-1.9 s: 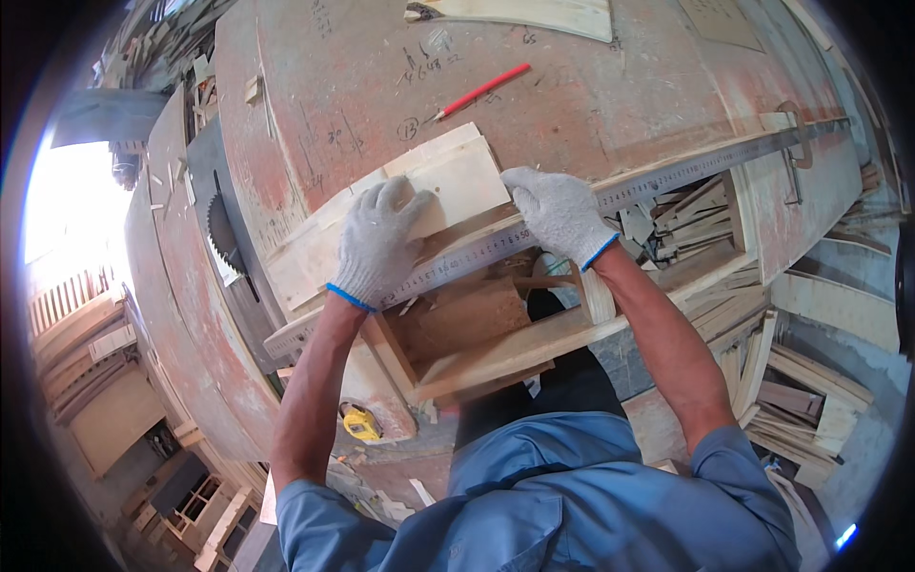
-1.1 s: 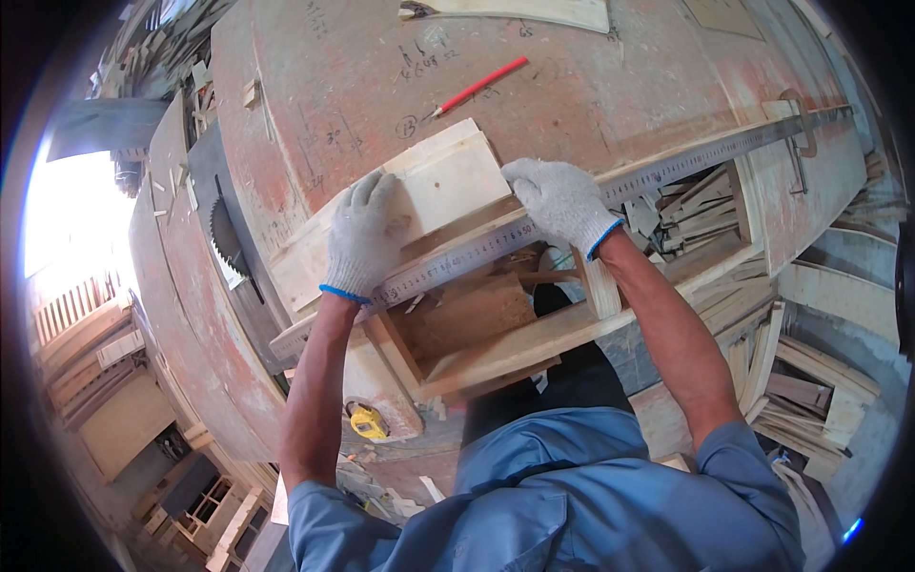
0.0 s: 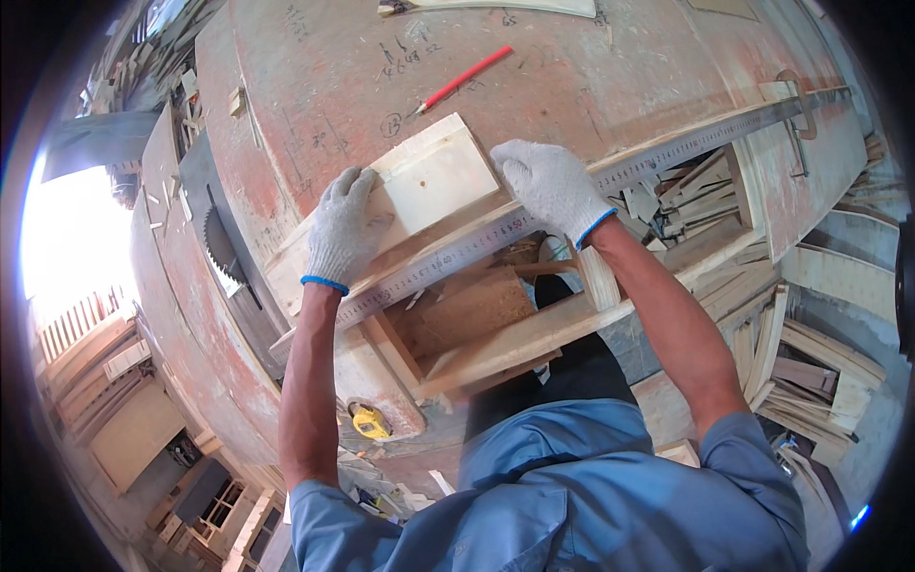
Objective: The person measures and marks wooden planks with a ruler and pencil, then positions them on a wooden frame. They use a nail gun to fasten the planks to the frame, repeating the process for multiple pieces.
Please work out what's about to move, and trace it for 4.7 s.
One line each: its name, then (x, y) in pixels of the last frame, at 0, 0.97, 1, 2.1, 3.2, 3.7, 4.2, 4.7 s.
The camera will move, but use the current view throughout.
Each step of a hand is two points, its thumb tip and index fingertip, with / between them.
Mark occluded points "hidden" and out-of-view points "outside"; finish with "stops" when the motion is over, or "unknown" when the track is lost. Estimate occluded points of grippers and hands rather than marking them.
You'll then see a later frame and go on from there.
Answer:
wide wooden plank: (380, 197) (371, 213) (368, 215) (365, 229) (256, 309) (268, 293) stops
pair of narrow wooden planks: (390, 214) (381, 227) (378, 229) (373, 240) (261, 320) (273, 304) stops
left hand: (380, 217)/(370, 172) (390, 226)/(381, 172) (390, 226)/(380, 172) (379, 316)/(342, 282) (296, 301)/(288, 278) (294, 238)/(295, 236) (300, 230)/(300, 235) (300, 225)/(300, 231)
right hand: (506, 165)/(500, 155) (496, 168)/(503, 168) (494, 168)/(502, 166) (493, 150)/(488, 151) (326, 254)/(342, 253) (335, 247)/(352, 249) (339, 243)/(356, 245) (343, 234)/(359, 238)

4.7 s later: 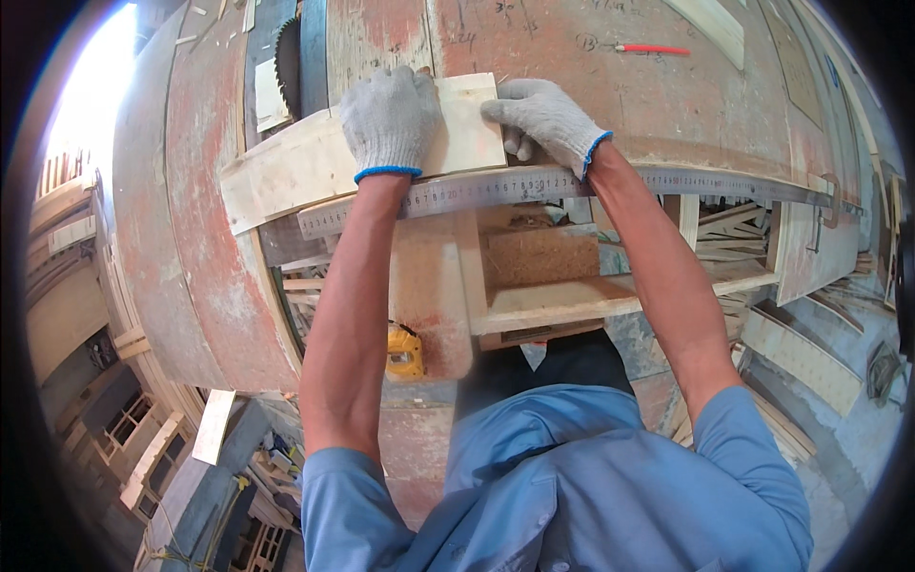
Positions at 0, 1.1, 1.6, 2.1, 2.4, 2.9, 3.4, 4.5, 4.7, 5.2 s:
wide wooden plank: (357, 132) (365, 127) (359, 129) (352, 137) (352, 137) (351, 137) (342, 145) (342, 150) stops
pair of narrow wooden planks: (360, 147) (368, 142) (362, 143) (356, 152) (356, 152) (355, 151) (343, 156) (343, 161) (343, 161) (338, 167)
left hand: (423, 77)/(408, 87) (418, 81)/(401, 86) (397, 99)/(382, 81) (289, 199)/(265, 188) (291, 197)/(266, 186) (362, 183)/(350, 153) (429, 177)/(423, 162) (424, 328)/(425, 300) (442, 335)/(443, 312) (463, 170)/(450, 149)
right hand: (484, 108)/(490, 124) (508, 115)/(500, 128) (508, 113)/(500, 125) (516, 112)/(504, 122) (512, 113)/(504, 123) (519, 101)/(516, 100) (482, 193)/(485, 131) (492, 195)/(481, 129) (493, 197)/(480, 132) (487, 190)/(480, 135)

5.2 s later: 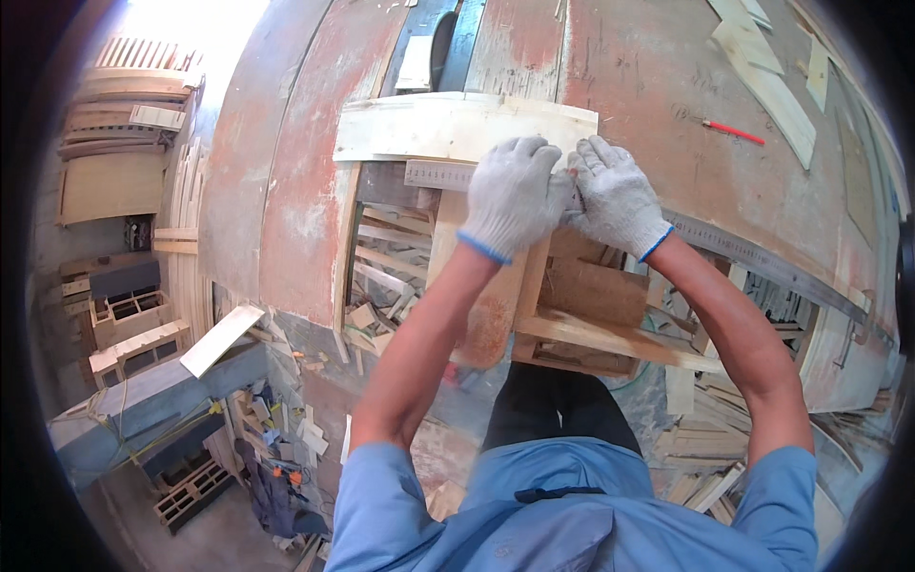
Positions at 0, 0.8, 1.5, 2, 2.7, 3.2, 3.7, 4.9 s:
wide wooden plank: (467, 123) (485, 113) (494, 60) (508, 53) (595, 38) (473, 386) (476, 480) (499, 554)
pair of narrow wooden planks: (465, 133) (480, 125) (489, 71) (506, 69) (588, 50) (465, 394) (481, 480) (510, 541)
wooden saw sled with steel ruler: (661, 276) (653, 259) (656, 207) (660, 204) (663, 206) (666, 230) (666, 230) hidden
left hand: (562, 174)/(556, 156) (549, 163)/(549, 152) (561, 93)/(557, 88) (565, 98)/(559, 99) (581, 121)/(566, 101) (473, 415)/(465, 395) (479, 493)/(479, 480) (517, 559)/(512, 542)
right hand: (572, 206)/(581, 158) (713, 207)/(713, 201) (714, 133)/(716, 137) (565, 66)/(583, 51) (639, 39)/(659, 67) (544, 379)/(544, 370) (533, 341)/(536, 333) (503, 539)/(515, 534)

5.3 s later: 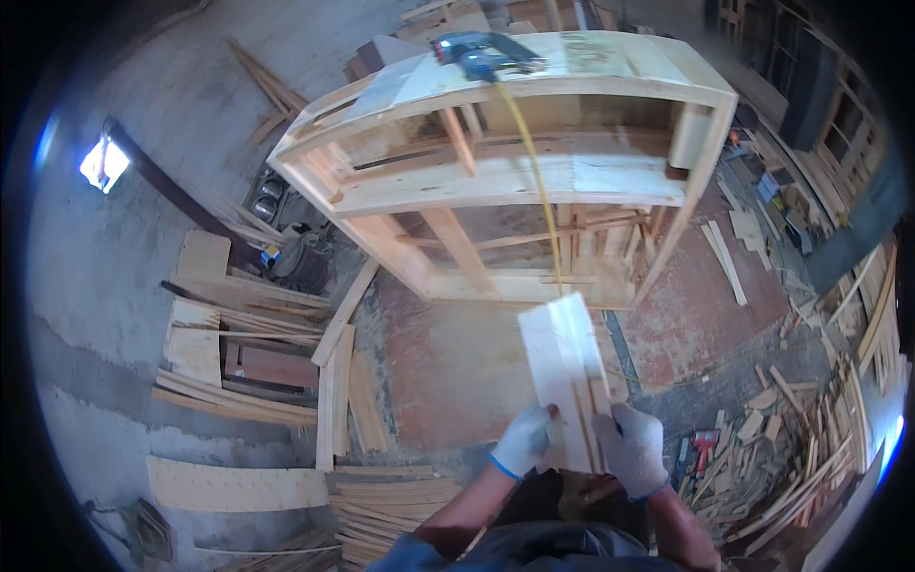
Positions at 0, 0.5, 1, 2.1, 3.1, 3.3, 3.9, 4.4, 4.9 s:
wide wooden plank: (575, 383) (489, 222) (441, 159) (355, 135) (351, 107) (350, 107) (349, 113) stops
pair of narrow wooden planks: (560, 386) (363, 209) (402, 81) (418, 80) stops
left hand: (549, 408)/(560, 397) (343, 220)/(361, 211) (383, 72)/(391, 72) (339, 82)/(358, 84) (352, 84)/(366, 84) stops
right hand: (602, 418)/(612, 428) (525, 255)/(535, 264) (481, 174)/(478, 184) (397, 132)/(400, 125) (315, 161)/(329, 150) (317, 159)/(328, 149) (314, 157)/(323, 150) (313, 151)/(320, 143) (314, 145)/(320, 140)

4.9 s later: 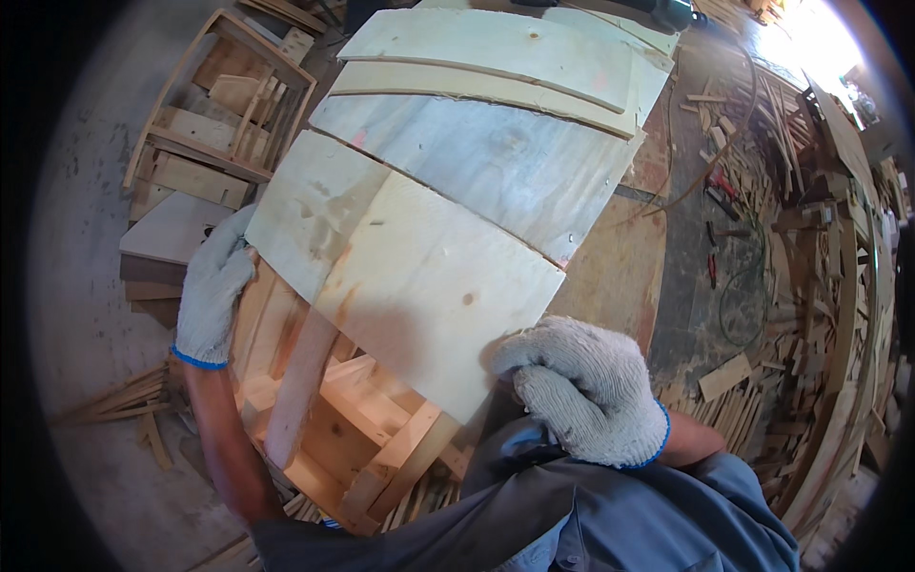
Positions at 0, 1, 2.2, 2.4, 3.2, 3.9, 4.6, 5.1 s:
wide wooden plank: (393, 265) (381, 253) (372, 256) (377, 254) (384, 278) (369, 273) (377, 268) (374, 267)
left hand: (254, 253)/(262, 212) (288, 175)/(307, 153) (266, 215)/(283, 183) (269, 222)/(286, 186) (255, 245)/(258, 191) (247, 228)/(266, 189) (274, 239)/(273, 186) (297, 270)/(283, 191)
right hand: (522, 383)/(500, 363) (483, 352)/(473, 293) (482, 336)/(465, 278) (483, 334)/(469, 273) (472, 334)/(444, 258) (483, 314)/(467, 231) (498, 301)/(475, 226) (487, 309)/(467, 238)

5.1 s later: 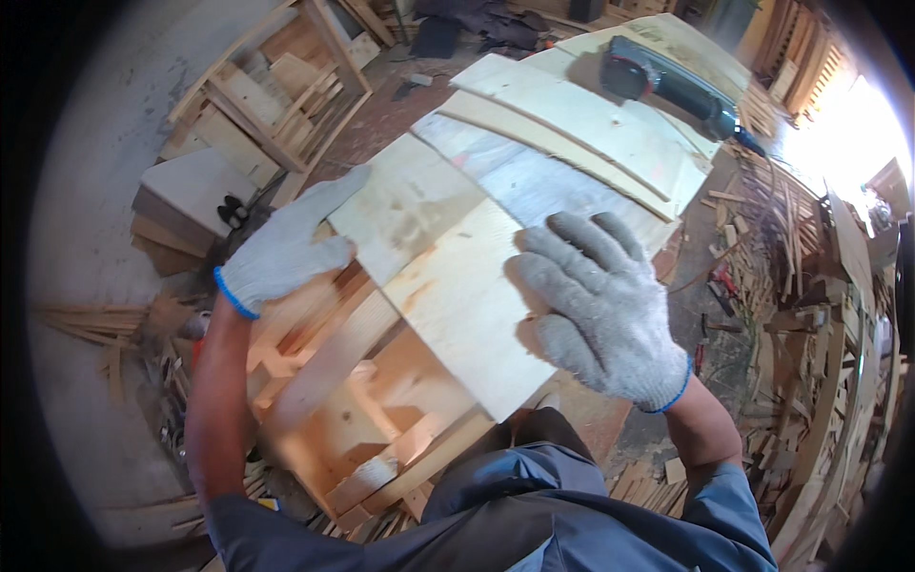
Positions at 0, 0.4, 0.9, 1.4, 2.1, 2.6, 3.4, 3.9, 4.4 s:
wide wooden plank: (446, 267) (460, 273) (465, 267) (470, 261) (469, 262) (464, 271) stops
pneumatic nail gun: (665, 83) (665, 83) (681, 58) (583, 124) (570, 157) (477, 185) (725, 287) (723, 287) (697, 349)
left hand: (360, 252)/(360, 178) (361, 248)/(360, 174) (366, 244)/(369, 169) (363, 239)/(373, 162) (376, 230)/(378, 155) (381, 239)/(389, 175) (349, 236)/(366, 165) (353, 238)/(367, 170) (356, 233)/(368, 163)
right hand: (532, 328)/(531, 266) (693, 102)/(699, 59) (695, 74)/(685, 62) (671, 147)/(636, 107) (662, 194)/(624, 136) (616, 185)/(572, 137) (769, 352)/(750, 285) (767, 364)/(749, 298) (750, 377)/(735, 310)

